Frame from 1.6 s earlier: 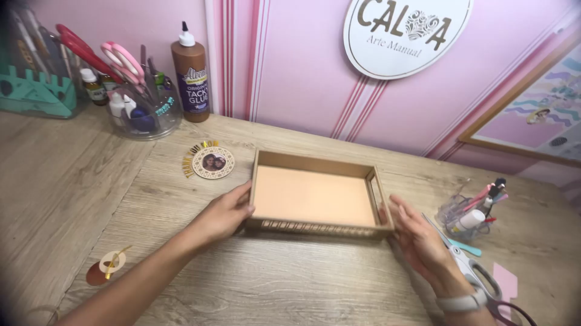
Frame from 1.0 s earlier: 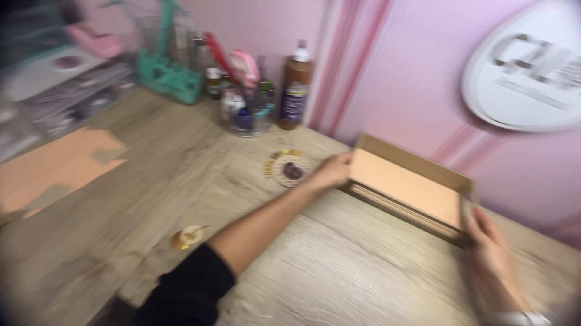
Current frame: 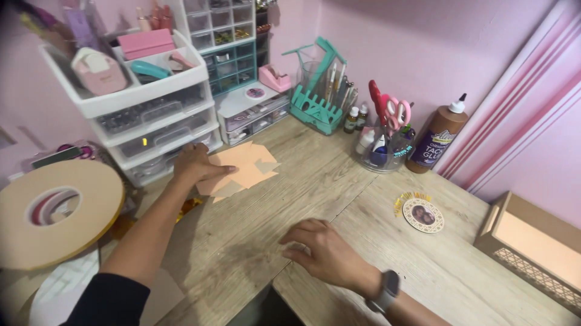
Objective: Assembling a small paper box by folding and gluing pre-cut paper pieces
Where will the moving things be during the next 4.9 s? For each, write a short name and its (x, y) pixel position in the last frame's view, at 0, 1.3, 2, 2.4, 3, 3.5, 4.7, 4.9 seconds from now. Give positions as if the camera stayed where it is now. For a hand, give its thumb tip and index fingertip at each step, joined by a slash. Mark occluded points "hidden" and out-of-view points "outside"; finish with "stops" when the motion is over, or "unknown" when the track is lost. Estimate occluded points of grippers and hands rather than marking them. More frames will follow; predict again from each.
large peach paper box template: (238, 168) (263, 168) outside outside outside outside outside outside
beige paper strips: (231, 188) (289, 194) outside outside outside outside outside outside
left hand: (237, 170)/(205, 152) (259, 170)/(257, 158) (452, 318)/(468, 285) outside/(487, 322) outside/(489, 315) outside/(482, 311) outside outside
right hand: (282, 253)/(282, 246) (288, 221)/(291, 194) outside outside outside outside outside outside

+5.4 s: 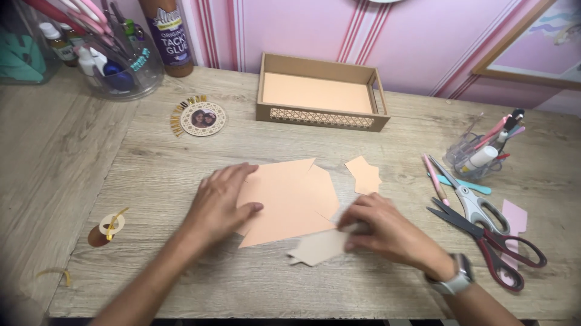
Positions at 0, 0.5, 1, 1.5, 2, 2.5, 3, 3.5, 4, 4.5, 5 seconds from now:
large peach paper box template: (283, 201) (280, 200) (288, 193) (281, 196) (303, 213) (314, 215) (314, 201) (319, 201) (311, 183) (294, 178) (306, 181)
beige paper strips: (321, 246) (366, 227) (384, 251) stops
left hand: (260, 208)/(256, 166) (254, 212)/(248, 162) (259, 168)/(251, 142) (324, 171)/(318, 157) (301, 165)/(291, 150) (265, 192)/(248, 145) (273, 204)/(266, 177) (271, 194)/(271, 190) (279, 173)/(274, 160) (336, 158)/(332, 145) (300, 152)/(295, 137)
right hand: (343, 251)/(340, 231) (353, 219)/(352, 189) (318, 183)/(317, 169) (320, 188)/(316, 173) (324, 185)/(332, 167) (348, 215)/(343, 172) (354, 208)/(350, 177) (357, 192)/(357, 169) (350, 171)/(342, 162) (330, 174)/(327, 164) (348, 175)/(361, 142)

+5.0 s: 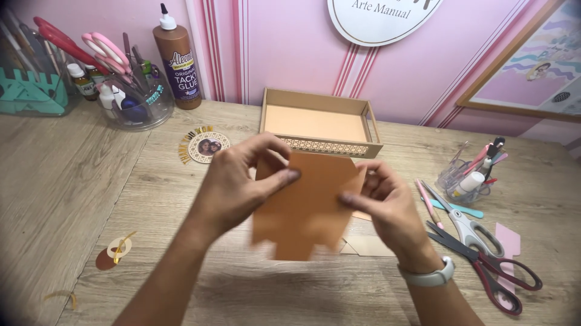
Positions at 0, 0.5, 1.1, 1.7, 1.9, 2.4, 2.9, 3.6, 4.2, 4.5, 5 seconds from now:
large peach paper box template: (304, 204) (312, 208) (311, 213) (312, 219) (311, 218) (317, 192) (317, 212) (319, 202) (302, 213) (304, 206) (307, 195)
left hand: (298, 177)/(293, 164) (267, 207)/(261, 199) (261, 209)/(256, 183) (268, 223)/(273, 217) (265, 222)/(271, 217) (273, 206)/(239, 173) (299, 208)/(312, 199) (304, 227)/(298, 243) (291, 214)/(282, 176) (313, 206)/(293, 182) (316, 199)/(295, 180)
right hand: (343, 199)/(353, 168) (365, 204)/(364, 174) (350, 207)/(352, 191) (346, 209)/(349, 189) (346, 208)/(353, 172) (327, 208)/(357, 234) (320, 208)/(321, 196) (330, 193)/(331, 178) (341, 205)/(335, 203) (334, 190)/(336, 180) (327, 187)/(317, 183)

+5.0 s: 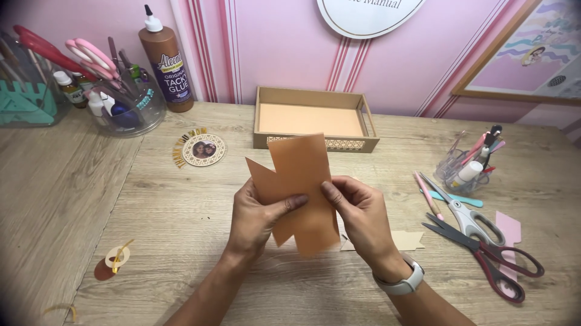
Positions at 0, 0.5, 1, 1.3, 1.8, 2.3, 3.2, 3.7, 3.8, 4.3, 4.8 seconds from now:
large peach paper box template: (304, 194) (295, 196) (292, 195) (301, 205) (298, 209) (309, 222) (314, 196) (310, 173) (312, 184) (316, 190) (317, 198)
left hand: (314, 198)/(291, 179) (304, 192)/(279, 176) (290, 194)/(273, 171) (297, 204)/(284, 180) (303, 197)/(249, 146) (303, 197)/(298, 202) (291, 182)/(272, 123) (293, 203)/(284, 183) (292, 202)/(287, 181) (268, 179)/(262, 159) (293, 192)/(301, 193)
right hand: (324, 185)/(314, 180) (312, 194)/(308, 193) (311, 217)/(303, 213) (330, 200)/(304, 185) (316, 206)/(312, 193) (317, 212)/(317, 200) (334, 189)/(333, 175) (359, 176)/(369, 157) (356, 170)/(351, 154) (339, 199)/(336, 171) (321, 201)/(324, 213)

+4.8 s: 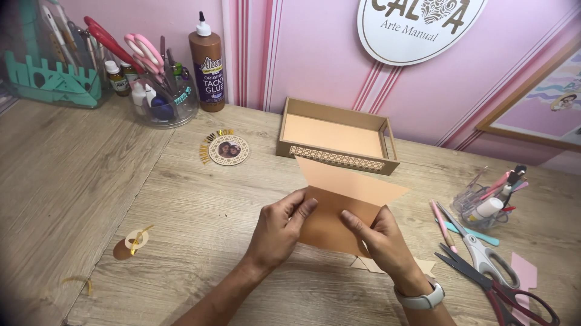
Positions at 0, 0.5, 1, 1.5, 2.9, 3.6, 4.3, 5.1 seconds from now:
large peach paper box template: (338, 210) (341, 211) (336, 218) (300, 241) (295, 233) (297, 245) (293, 261) (291, 261)
small white glue bottle with yellow tip: (488, 208) (488, 208) (488, 208) (488, 208) (498, 204) (443, 227) (364, 251) (353, 246)
left hand: (316, 200)/(322, 203) (315, 207)/(313, 191) (310, 239)/(306, 166) (254, 222)/(268, 235) (302, 260)/(316, 256) (319, 264)/(328, 240) (319, 256)/(318, 231) (321, 257)/(333, 228)
right hand: (341, 214)/(341, 226) (346, 209)/(339, 211) (344, 233)/(346, 187) (352, 244)/(352, 249) (479, 200)/(516, 197) (439, 241)/(466, 228) (361, 262)/(368, 255) (351, 256)/(358, 248)

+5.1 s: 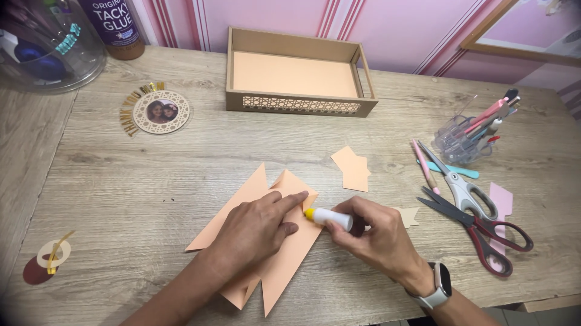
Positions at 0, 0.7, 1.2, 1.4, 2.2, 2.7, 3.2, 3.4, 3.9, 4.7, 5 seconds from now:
small white glue bottle with yellow tip: (330, 218) (333, 212) (336, 206) (336, 206) (328, 209) (326, 213) (327, 215) (327, 215) (338, 203) (369, 271) (308, 298)
left hand: (295, 227)/(305, 192) (295, 227)/(304, 193) (294, 227)/(305, 194) (294, 228)/(304, 192) (295, 227)/(304, 200) (295, 226)/(305, 198) (295, 227)/(303, 200) (295, 226)/(302, 200) (295, 226)/(302, 200) (237, 306)/(253, 272) (253, 302)/(259, 272)
right hand: (328, 226)/(336, 216) (328, 225)/(337, 214) (333, 214)/(344, 210) (335, 213)/(343, 208) (327, 218)/(338, 211) (327, 221)/(337, 215) (328, 223)/(336, 215) (326, 224)/(336, 215) (331, 209)/(347, 207) (381, 264)/(372, 250) (316, 296)/(315, 280)

